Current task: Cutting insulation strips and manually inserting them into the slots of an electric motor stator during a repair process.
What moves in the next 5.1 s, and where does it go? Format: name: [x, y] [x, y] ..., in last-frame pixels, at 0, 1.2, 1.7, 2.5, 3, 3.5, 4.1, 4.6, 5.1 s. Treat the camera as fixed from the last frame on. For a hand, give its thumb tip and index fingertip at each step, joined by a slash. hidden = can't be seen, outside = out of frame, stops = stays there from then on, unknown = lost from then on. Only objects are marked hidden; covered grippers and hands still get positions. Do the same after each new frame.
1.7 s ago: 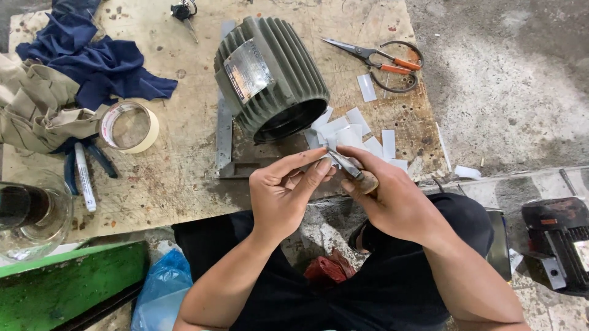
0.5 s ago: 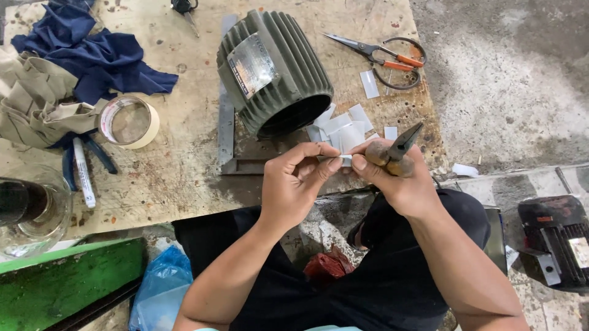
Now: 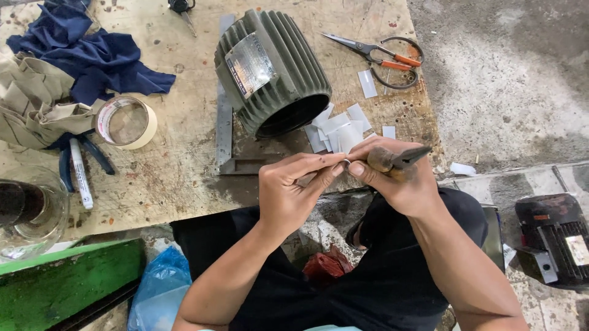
yellow-handled needle-nose pliers: [398, 162] [363, 176] [358, 165] [354, 158] [385, 107] stops
white insulation strip: [344, 162] [334, 165] [328, 149] [326, 151] [309, 143] [346, 166] [343, 157] [346, 160] [334, 144]
left hand: [342, 168]/[343, 155] [325, 155]/[335, 162] [329, 155]/[326, 141] [329, 157]/[322, 141] [311, 146]/[313, 123] [339, 166]/[337, 148] [343, 159]/[342, 148] [344, 165]/[346, 156] [336, 158]/[332, 142]
right hand: [349, 165]/[348, 163] [338, 166]/[338, 169] [348, 180]/[338, 142] [343, 166]/[342, 131] [380, 130]/[394, 98] [341, 163]/[346, 163] [346, 149]/[348, 146] [352, 154]/[341, 149] [343, 146]/[341, 132]

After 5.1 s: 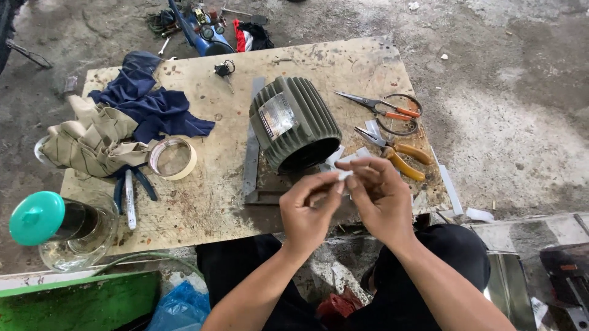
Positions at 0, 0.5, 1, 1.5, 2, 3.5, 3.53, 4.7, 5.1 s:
green finned motor stator: [294, 125] [294, 125] [294, 125] [298, 123] [297, 132] [299, 136] [300, 136] [305, 147] [304, 146]
white insulation strip: [343, 176] [336, 178] [340, 185] [327, 170] hidden hidden hidden hidden hidden
left hand: [345, 187]/[341, 174] [336, 181]/[331, 166] [340, 187]/[334, 180] [286, 165]/[254, 102] [303, 176]/[250, 126] [304, 182]/[252, 122] [303, 181]/[253, 121] [306, 192]/[258, 134] [307, 191]/[258, 133]
right hand: [351, 178]/[349, 166] [337, 186]/[334, 178] [336, 192]/[338, 182] [326, 175]/[327, 169] [313, 164]/[312, 161] [311, 160]/[318, 152] [312, 161]/[319, 152] [314, 172]/[323, 171] [318, 178]/[321, 167]

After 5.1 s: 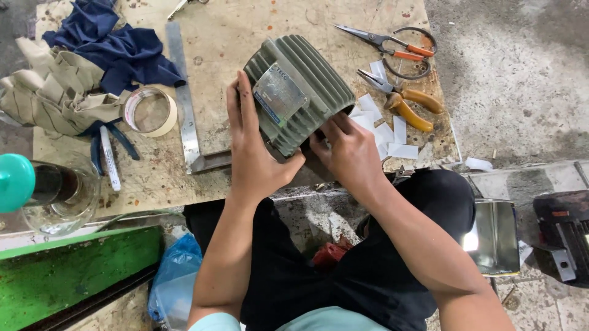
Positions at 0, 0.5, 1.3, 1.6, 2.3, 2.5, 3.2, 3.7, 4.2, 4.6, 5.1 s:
yellow-handled needle-nose pliers: [395, 94] [395, 94] [395, 94] [395, 94] [395, 94] [395, 94] [390, 95] [362, 113] [389, 124] [429, 133] [433, 29]
green finned motor stator: [297, 94] [300, 93] [303, 91] [303, 91] [303, 89] [290, 93] [315, 90] [328, 57] [391, 38] [392, 40] [404, 50]
left hand: [301, 145]/[241, 78] [303, 144]/[247, 79] [301, 145]/[251, 76] [300, 146]/[257, 82] [223, 85]/[241, 61] [266, 68]/[277, 66] [315, 114]/[283, 37] [319, 72]/outside [384, 49]/outside [383, 53]/outside [387, 71]/outside
right hand: [315, 131]/[318, 118] [318, 125]/[320, 113] [320, 117]/[321, 125] [316, 123]/[320, 121] [320, 122]/[319, 118] [310, 133]/[316, 124] [364, 140]/[394, 86] [366, 139]/[369, 106] [388, 141]/[397, 117] [446, 153]/[456, 121] [435, 41]/[444, 23]

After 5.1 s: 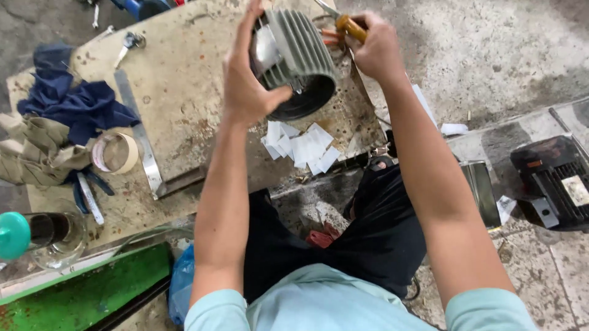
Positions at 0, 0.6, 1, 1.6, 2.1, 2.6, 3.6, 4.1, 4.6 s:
yellow-handled needle-nose pliers: [346, 24] [334, 45] [352, 77] [396, 124] [359, 108] [358, 112] [357, 116] [362, 109] [364, 112]
green finned motor stator: [291, 64] [273, 54] [278, 55] [316, 60] [318, 60] [320, 66] [322, 75] [315, 72] [315, 72]
left hand: [288, 82]/[256, 7] [258, 58]/outside [281, 56]/outside [316, 84]/[288, 17] [312, 88]/[292, 24] [314, 92]/[301, 33] [322, 96]/[309, 40] [268, 223]/[209, 182] [296, 163]/[264, 108]
right hand: [344, 37]/[349, 20] [324, 75]/[346, 30] [323, 120]/[365, 46] [368, 137]/[390, 129] [349, 111]/[361, 81] [347, 109]/[359, 92] [351, 112]/[361, 103] [355, 103]/[359, 98] [356, 103]/[363, 92]

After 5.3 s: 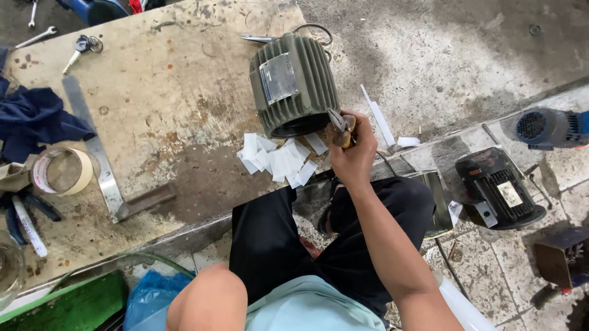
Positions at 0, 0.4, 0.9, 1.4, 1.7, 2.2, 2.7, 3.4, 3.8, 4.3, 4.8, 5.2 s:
yellow-handled needle-nose pliers: [343, 129] [344, 129] [348, 130] [343, 133] [360, 138] [341, 136] [347, 138] [342, 186] [339, 175] [346, 161] [359, 154] [344, 159]
white insulation strip: [316, 143] [316, 143] [316, 143] [316, 143] [316, 143] [316, 143] [313, 161] [317, 167] [318, 164] [324, 159] [327, 155] [321, 152]
left hand: [238, 191]/[212, 133] [272, 234]/[251, 152] [306, 162]/[306, 156] [302, 175]/[308, 167] [288, 169]/[293, 158] [298, 174]/[300, 162] [319, 179]/[311, 166] [312, 159]/[312, 153] [313, 159]/[317, 151] [320, 157]/[329, 150] [323, 150]/[330, 145] [318, 149]/[323, 146]
right hand: [335, 124]/[342, 113] [337, 121]/[345, 109] [338, 126]/[348, 113] [335, 129]/[347, 115] [345, 130]/[353, 127] [334, 129]/[342, 131] [335, 130]/[344, 135] [321, 172]/[322, 158] [319, 166]/[323, 153] [327, 154]/[336, 161] [331, 150]/[350, 166] [329, 147]/[331, 153]

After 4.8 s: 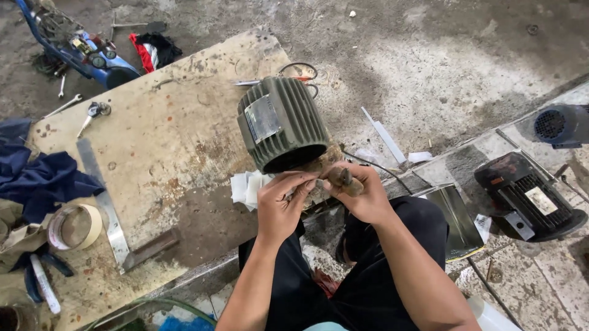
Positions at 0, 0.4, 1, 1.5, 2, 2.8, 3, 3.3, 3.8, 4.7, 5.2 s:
yellow-handled needle-nose pliers: [345, 179] [333, 185] [335, 188] [328, 192] [327, 194] [332, 214] [333, 216] [334, 217] [337, 215] [343, 202] [339, 202]
white insulation strip: [318, 182] [313, 179] [310, 184] [305, 184] [297, 188] [306, 188] [307, 190] [307, 191] [312, 196] stops
left hand: [310, 178]/[316, 173] [307, 178]/[311, 174] [301, 186]/[304, 179] [295, 184]/[300, 181] [307, 189]/[306, 181] [305, 194]/[306, 183] [308, 195]/[311, 185] [308, 196]/[311, 183] [313, 199]/[313, 186] [312, 193]/[310, 183] [310, 188]/[306, 182]
right hand: [316, 178]/[337, 192] [316, 175]/[319, 181] [308, 184]/[318, 193] [307, 188]/[311, 187] [310, 185]/[314, 190] [323, 225]/[319, 200] [325, 224]/[320, 199] [326, 228]/[322, 208] [326, 224]/[327, 206] [332, 211]/[334, 193] [323, 196]/[325, 194]

